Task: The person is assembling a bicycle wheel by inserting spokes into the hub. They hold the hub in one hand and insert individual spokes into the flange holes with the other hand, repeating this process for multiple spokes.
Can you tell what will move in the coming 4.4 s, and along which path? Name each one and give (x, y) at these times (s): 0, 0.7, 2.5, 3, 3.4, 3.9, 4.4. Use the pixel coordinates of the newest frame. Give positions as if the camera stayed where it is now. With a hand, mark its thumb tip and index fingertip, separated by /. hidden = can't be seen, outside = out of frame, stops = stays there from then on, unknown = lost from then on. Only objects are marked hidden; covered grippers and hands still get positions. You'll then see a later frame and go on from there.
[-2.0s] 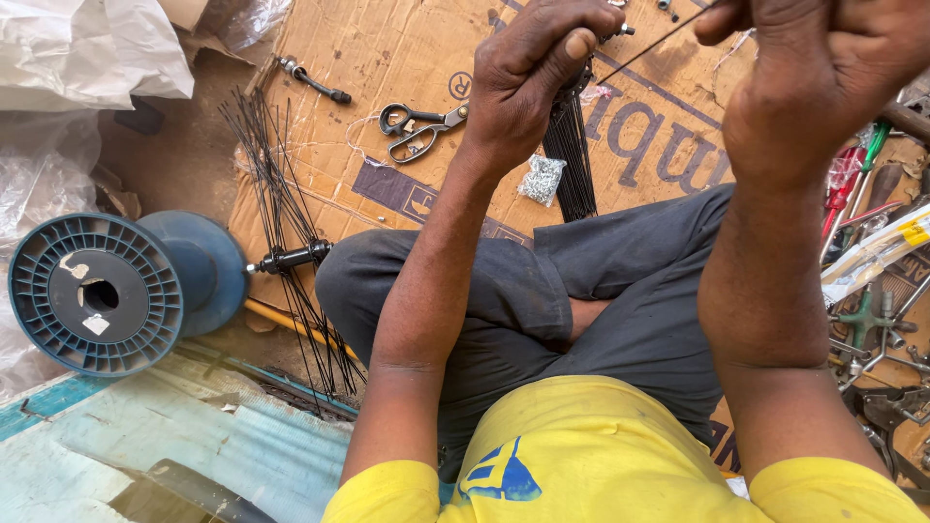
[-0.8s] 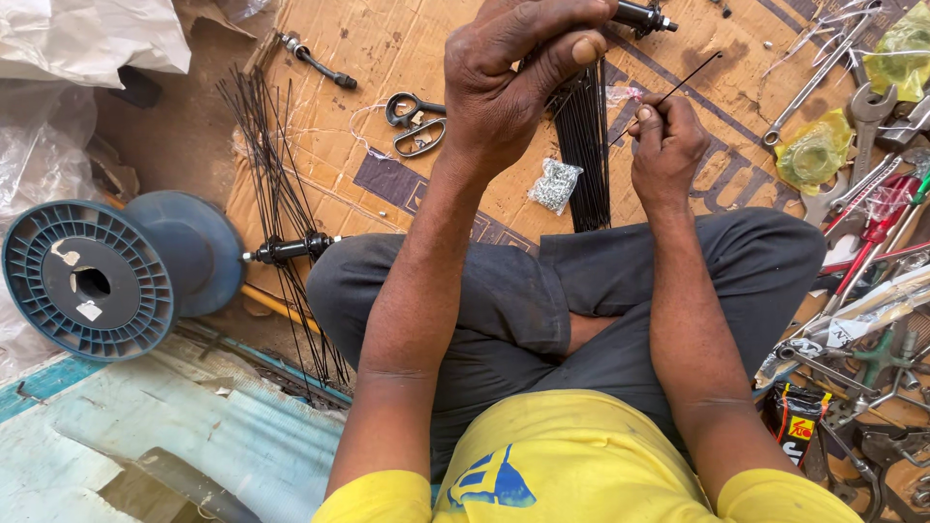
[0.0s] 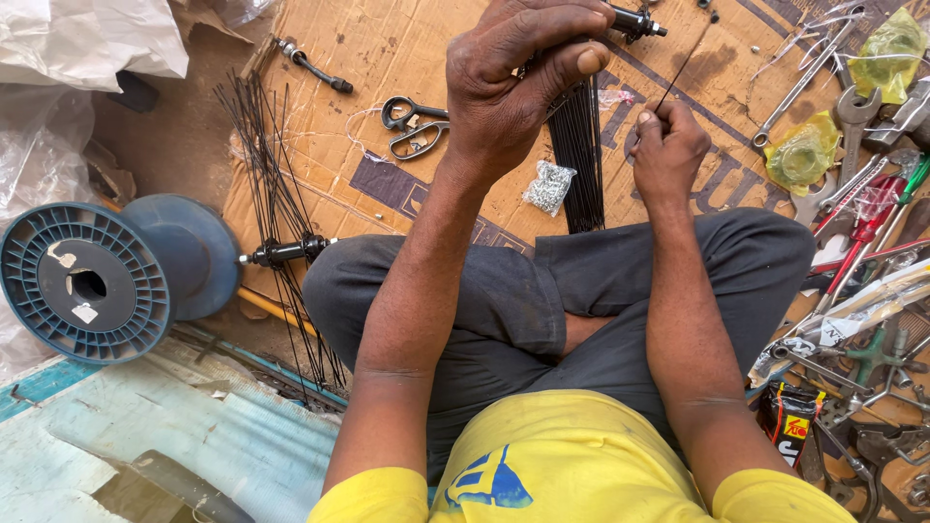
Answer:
black bicycle hub with spokes: (555, 73) (582, 92) (582, 111) (581, 92) (574, 89) (587, 103) (587, 106)
thin black spoke: hidden hidden hidden hidden (612, 120) (658, 75) (660, 77)
left hand: (594, 64)/(597, 25) (614, 79)/(621, 42) (617, 91)/(632, 60) (601, 77)/(613, 44) (588, 67)/(599, 38) (616, 74)/(632, 46) (618, 76)/(635, 46)
right hand: (644, 114)/(641, 115) (605, 88)/(632, 60) outside (600, 124)/(604, 129) (624, 110)/(622, 113) (766, 31)/outside (770, 18)/outside

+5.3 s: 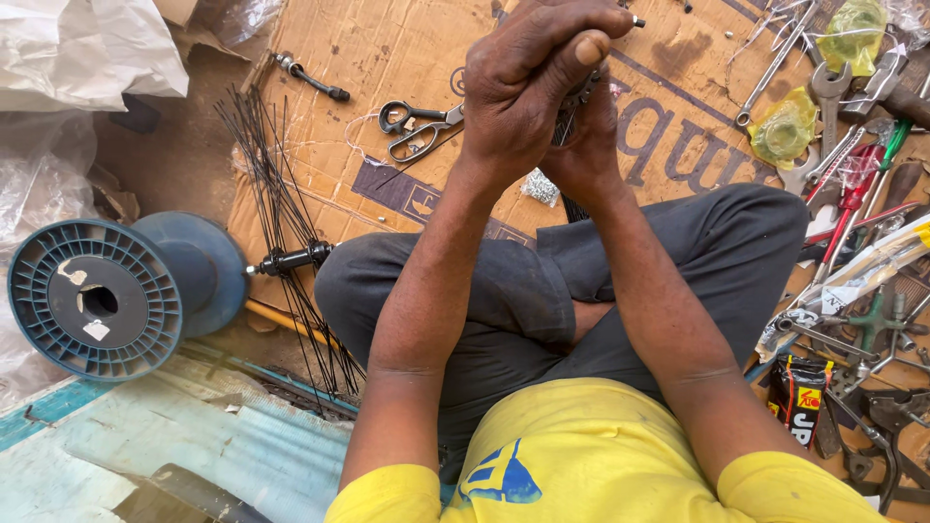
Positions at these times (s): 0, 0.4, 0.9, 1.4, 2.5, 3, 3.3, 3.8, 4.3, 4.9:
black bicycle hub with spokes: (575, 87) (563, 79) (525, 78) (651, 33) (666, 104) (686, 165) (642, 220) (606, 119) (594, 51) (540, 62)
left hand: (591, 53)/(611, 23) (567, 44)/(590, 20) (490, 14)/outside (612, 153)/(611, 78) outside/(493, 1) outside (743, 15)/outside (613, 127)/(631, 38) (598, 38)/(603, 10) (438, 50)/(450, 51)
right hand: (505, 120)/(562, 55) (519, 127)/(544, 79) (558, 158)/(551, 71) (707, 101)/(702, 48) (719, 179)/(741, 96) (699, 156)/(745, 132) (662, 133)/(636, 125) (682, 11)/(635, 13) (610, 66)/outside (560, 134)/(586, 109)

